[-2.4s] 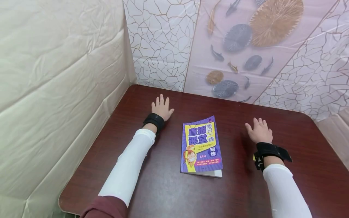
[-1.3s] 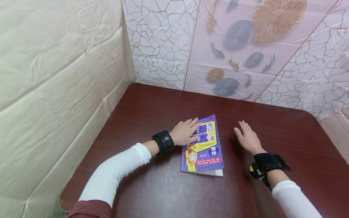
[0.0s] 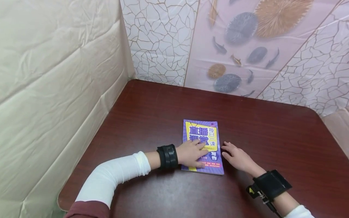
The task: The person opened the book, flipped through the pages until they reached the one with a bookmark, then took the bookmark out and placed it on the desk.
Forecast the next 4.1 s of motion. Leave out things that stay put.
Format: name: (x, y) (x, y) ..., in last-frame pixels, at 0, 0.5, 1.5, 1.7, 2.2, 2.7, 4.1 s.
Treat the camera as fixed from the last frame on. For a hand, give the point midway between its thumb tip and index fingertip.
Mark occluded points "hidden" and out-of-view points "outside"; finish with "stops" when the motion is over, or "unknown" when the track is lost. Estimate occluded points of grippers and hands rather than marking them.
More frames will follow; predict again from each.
purple paperback book: (202, 147) (202, 147) (202, 146) (202, 146) (202, 146) (202, 144) (189, 142)
left hand: (211, 159) (211, 166) (214, 154) (215, 155) (218, 151) (215, 141) (179, 148)
right hand: (224, 150) (221, 154) (217, 162) (217, 162) (220, 152) (212, 158) (213, 159)

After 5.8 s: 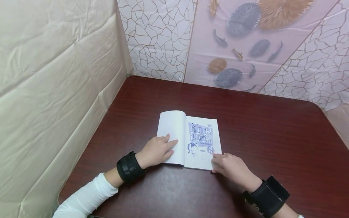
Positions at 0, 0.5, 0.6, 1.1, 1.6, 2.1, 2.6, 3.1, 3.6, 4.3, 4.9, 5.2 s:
left hand: (179, 145) (179, 145) (179, 145) (179, 145) (180, 146) (182, 145) (172, 128) (172, 139) (173, 141) unknown
right hand: (218, 170) (220, 169) (219, 170) (220, 169) (224, 155) (203, 154) (186, 160) (196, 162) (206, 166) (210, 167) (212, 167) (215, 168)

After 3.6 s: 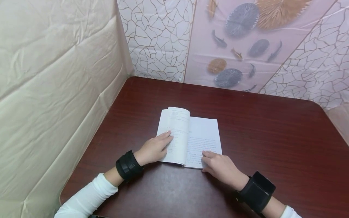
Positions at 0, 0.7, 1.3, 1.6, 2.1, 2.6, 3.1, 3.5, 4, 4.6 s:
right hand: (206, 165) (209, 166) (212, 167) (215, 167) (218, 169) (221, 169) (221, 168) (222, 168) (222, 164) (217, 152)

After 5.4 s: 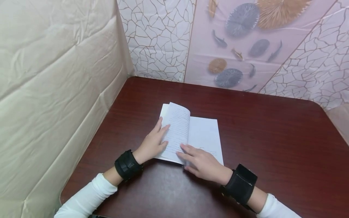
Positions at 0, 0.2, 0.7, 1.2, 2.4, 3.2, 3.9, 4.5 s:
left hand: (172, 132) (173, 139) (175, 140) (175, 141) unknown
right hand: (185, 160) (185, 161) (199, 162) (206, 165) (210, 166) (218, 161) (189, 157) (184, 165)

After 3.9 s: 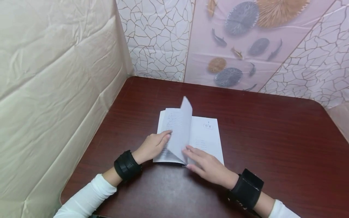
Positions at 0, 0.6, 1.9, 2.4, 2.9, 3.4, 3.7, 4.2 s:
left hand: (174, 133) (168, 131) (177, 141) (177, 142) unknown
right hand: (189, 157) (184, 165) (209, 161) (212, 166) stops

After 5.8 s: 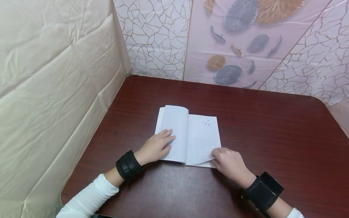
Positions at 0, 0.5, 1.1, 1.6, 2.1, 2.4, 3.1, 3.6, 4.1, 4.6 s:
right hand: (216, 157) (220, 145) (210, 143) (194, 154) (188, 161) stops

